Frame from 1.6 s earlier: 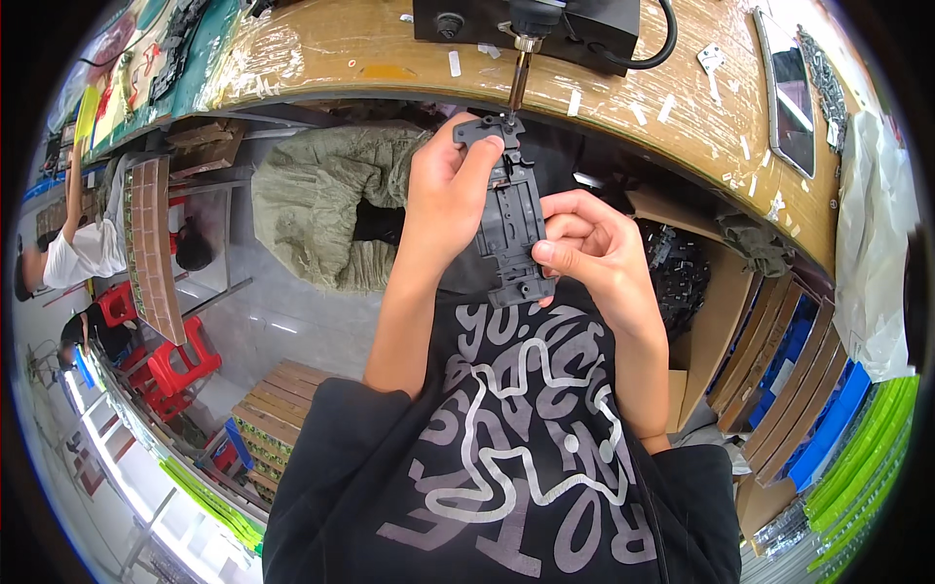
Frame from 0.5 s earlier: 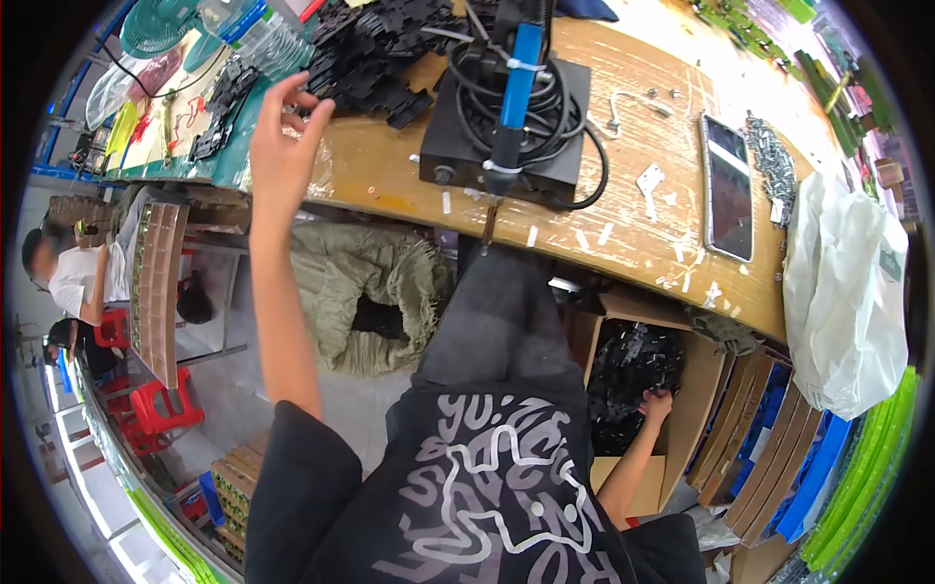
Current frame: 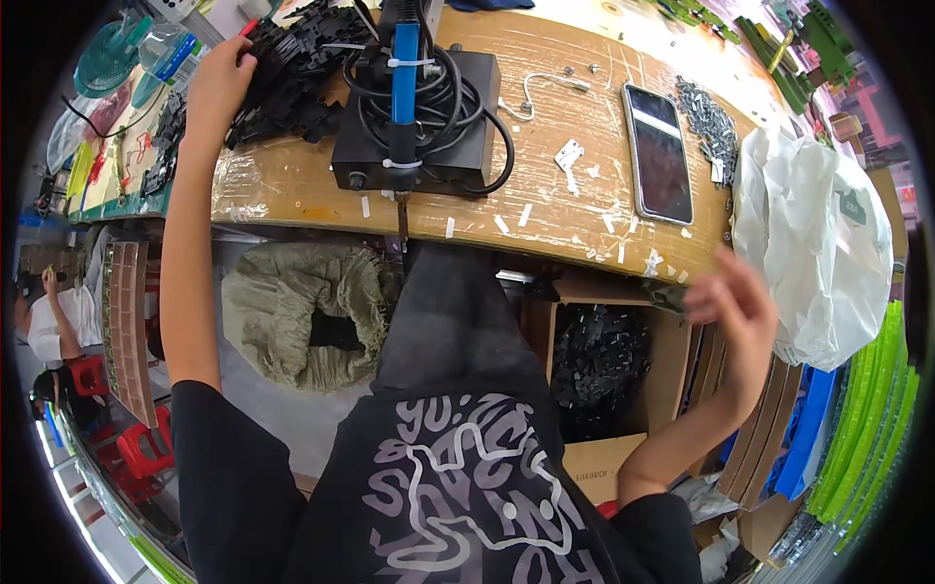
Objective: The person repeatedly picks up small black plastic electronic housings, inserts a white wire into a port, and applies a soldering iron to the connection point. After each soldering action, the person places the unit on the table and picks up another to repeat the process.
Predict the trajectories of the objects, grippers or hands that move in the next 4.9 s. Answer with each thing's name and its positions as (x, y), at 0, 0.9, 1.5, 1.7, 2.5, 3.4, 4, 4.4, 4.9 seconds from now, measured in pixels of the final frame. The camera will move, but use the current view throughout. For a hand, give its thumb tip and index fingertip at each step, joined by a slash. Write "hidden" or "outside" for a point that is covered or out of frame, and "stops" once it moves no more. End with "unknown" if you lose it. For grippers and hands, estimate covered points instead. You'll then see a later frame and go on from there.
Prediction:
black plastic housing: hidden (250, 297) (355, 364) (366, 370) (389, 370) (417, 395) (398, 405) (418, 330) (418, 325)
small silver metal strip: hidden hidden hidden (629, 219) (493, 343) (497, 346) (452, 360) hidden hidden
left hand: (243, 59)/(239, 48) (177, 270)/(183, 219) (312, 306)/(389, 294) (334, 331)/(403, 301) (442, 381)/(418, 330) (459, 395)/(446, 340) (425, 351)/(459, 361) (401, 278)/(402, 272) (402, 271)/(405, 265)
right hand: (708, 275)/(706, 246) (694, 132)/(694, 126) (701, 160)/(701, 149) (634, 235)/(645, 222) (489, 352)/(509, 335) (496, 347)/(495, 331) (458, 353)/(452, 345) (451, 320)/(448, 293) (437, 344)/(441, 312)

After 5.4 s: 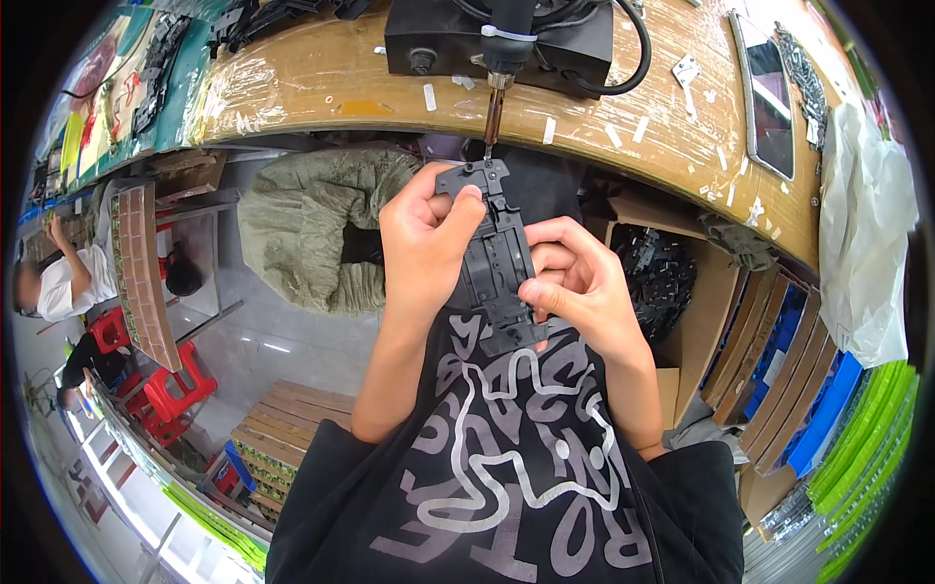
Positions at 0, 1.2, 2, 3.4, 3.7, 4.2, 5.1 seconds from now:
black plastic housing: (494, 257) (496, 243) (495, 240) (510, 244) (605, 232) hidden hidden
left hand: (475, 187)/(478, 179) (472, 170)/(475, 162) (470, 168)/(474, 155) (480, 190)/(479, 185) (381, 160)/(384, 163) outside (207, 96)/(204, 90)
right hand: (523, 287)/(524, 244) (523, 267)/(520, 225) (520, 261)/(520, 222) (533, 271)/(528, 235) (614, 249)/(621, 238) (679, 278)/(687, 275) (790, 67)/(787, 58)

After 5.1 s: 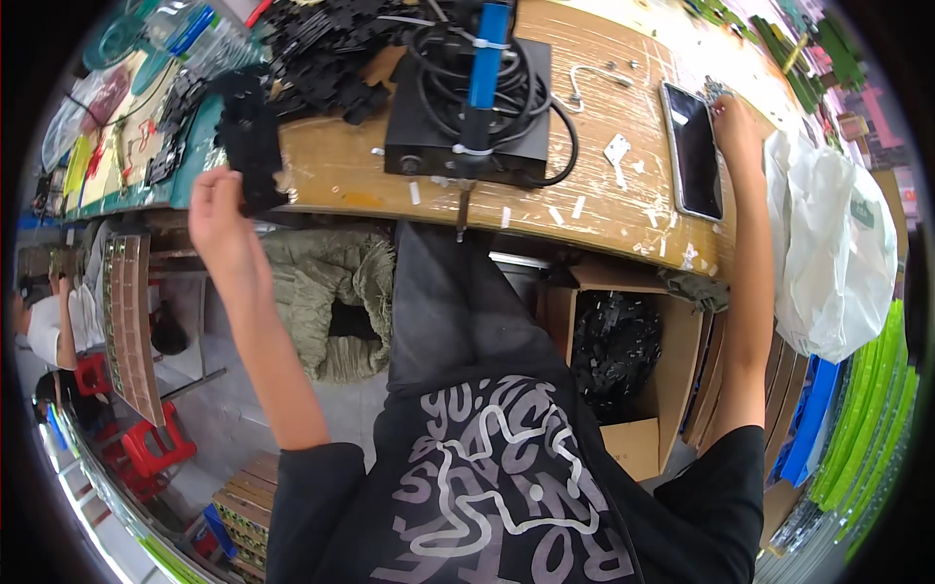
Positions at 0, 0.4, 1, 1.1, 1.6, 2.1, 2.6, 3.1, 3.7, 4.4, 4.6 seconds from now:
black plastic housing: (251, 142) (302, 242) (480, 354) (490, 358) (489, 353) (500, 351) (489, 343) (489, 342) (495, 355) (486, 375) (474, 387)
small silver metal strip: hidden hidden (561, 304) (552, 312) (557, 281) (544, 300) (529, 303) (532, 306) (533, 323) (526, 341) (523, 345)
left hand: (231, 170)/(227, 163) (262, 246)/(316, 222) (452, 355)/(503, 356) (463, 359)/(509, 362) (465, 354)/(506, 356) (488, 351)/(512, 352) (483, 358)/(496, 356) (477, 359)/(495, 358) (484, 376)/(496, 371) (471, 378)/(488, 383) (467, 336)/(502, 358)
right hand: (721, 114)/(718, 106) (737, 146)/(734, 127) (562, 302)/(566, 281) (557, 309)/(559, 292) (563, 290)/(560, 268) (559, 301)/(561, 259) (543, 301)/(546, 257) (547, 304)/(555, 281) (546, 320)/(551, 315) (538, 340)/(534, 326) (528, 344)/(524, 334)

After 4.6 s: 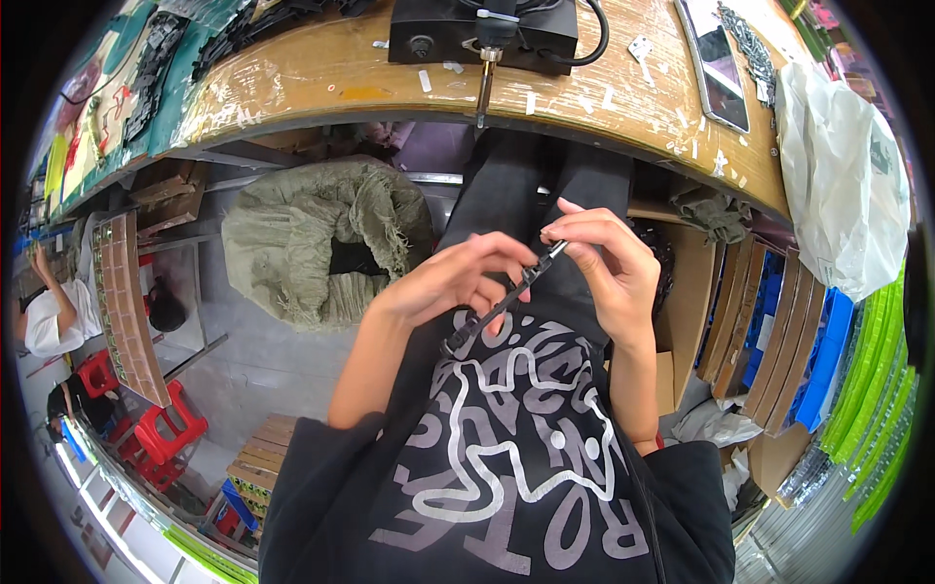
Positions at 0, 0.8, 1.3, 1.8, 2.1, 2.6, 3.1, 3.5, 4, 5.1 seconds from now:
black plastic housing: (503, 301) (488, 226) (487, 215) (488, 221) (488, 220) (486, 211) (484, 211) (486, 210) (486, 207) hidden
left hand: (491, 239)/(530, 268) (480, 176)/(479, 164) (477, 168)/(475, 156) (477, 170)/(477, 157) (477, 167)/(475, 153) (473, 163)/(471, 151) (471, 163)/(469, 151) (474, 162)/(469, 148) (475, 162)/(471, 147) (282, 71)/(270, 70)
right hand: (563, 246)/(557, 235) (508, 257)/(495, 229) (510, 250)/(494, 219) (514, 255)/(495, 219) (514, 250)/(494, 217) (509, 237)/(492, 212) (510, 238)/(488, 208) (511, 233)/(491, 209) (510, 235)/(491, 207) (636, 255)/(642, 256)

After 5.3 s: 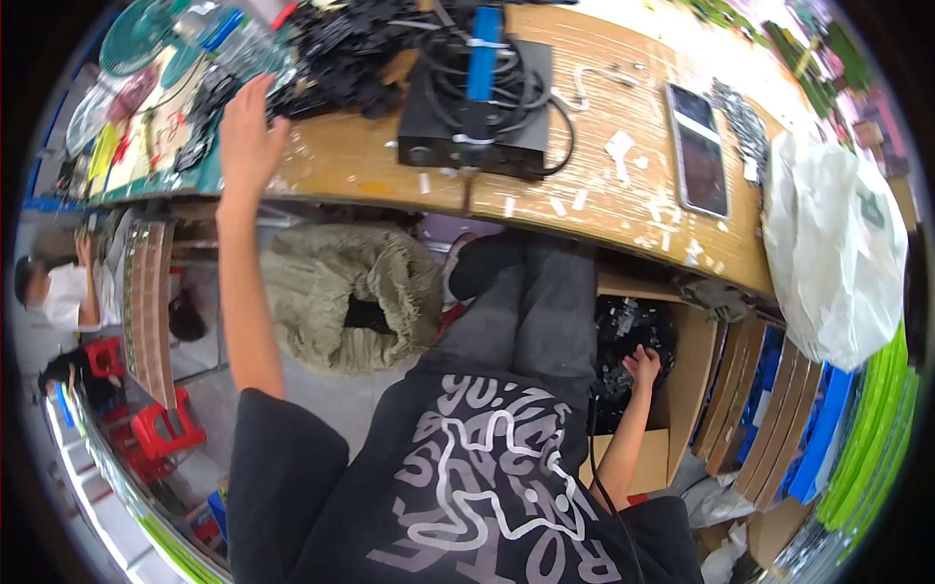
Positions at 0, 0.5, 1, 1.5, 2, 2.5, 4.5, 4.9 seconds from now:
black plastic housing: hidden (262, 103) (229, 192) (477, 329) (529, 360) (532, 361) (469, 301) (471, 301)
left hand: (279, 113)/(274, 80) (263, 101)/(259, 89) (208, 183)/(199, 173) (483, 321)/(476, 288) (547, 369)/(543, 336) (538, 368)/(544, 337) (465, 253)/(461, 256) (466, 252)/(462, 255)
right hand: (640, 343)/(644, 344) (753, 194)/(758, 184) (731, 124)/(736, 122) (736, 166)/(742, 148) (574, 336)/(580, 309) (574, 336)/(576, 308) (488, 319)/(491, 285) (492, 324)/(493, 284)

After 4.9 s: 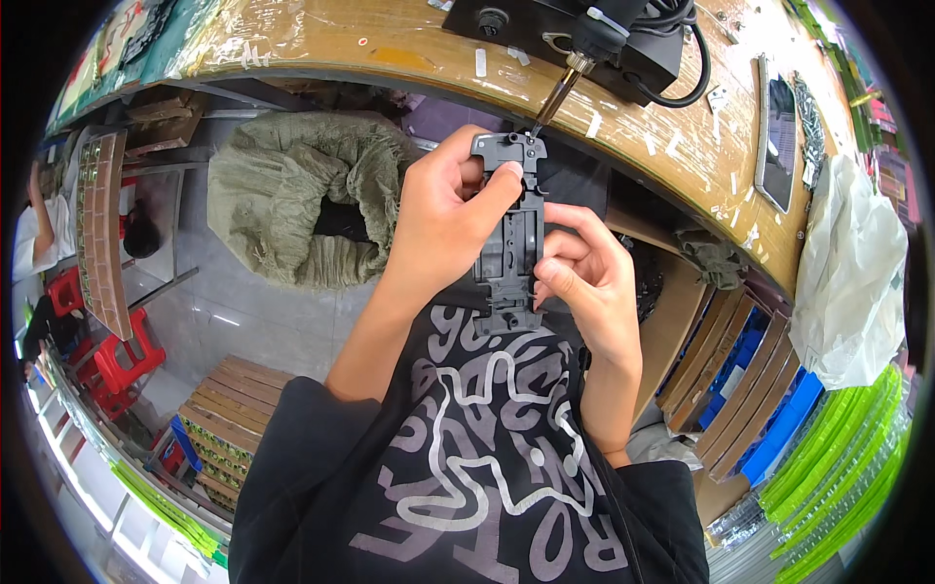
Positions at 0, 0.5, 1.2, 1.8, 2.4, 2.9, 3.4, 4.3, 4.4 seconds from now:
left hand: (516, 167)/(508, 170) (519, 163)/(511, 165) (516, 158)/(515, 154) (516, 156)/(519, 145) (510, 157)/(510, 146) (516, 158)/(514, 154) (518, 166)/(509, 161) outside outside
right hand: (537, 269)/(538, 213) (530, 279)/(534, 207) (531, 271)/(533, 205) (533, 266)/(532, 200) (529, 266)/(530, 206) (532, 270)/(535, 208) (535, 273)/(538, 212) (685, 276)/(688, 267) (701, 274)/(704, 264)

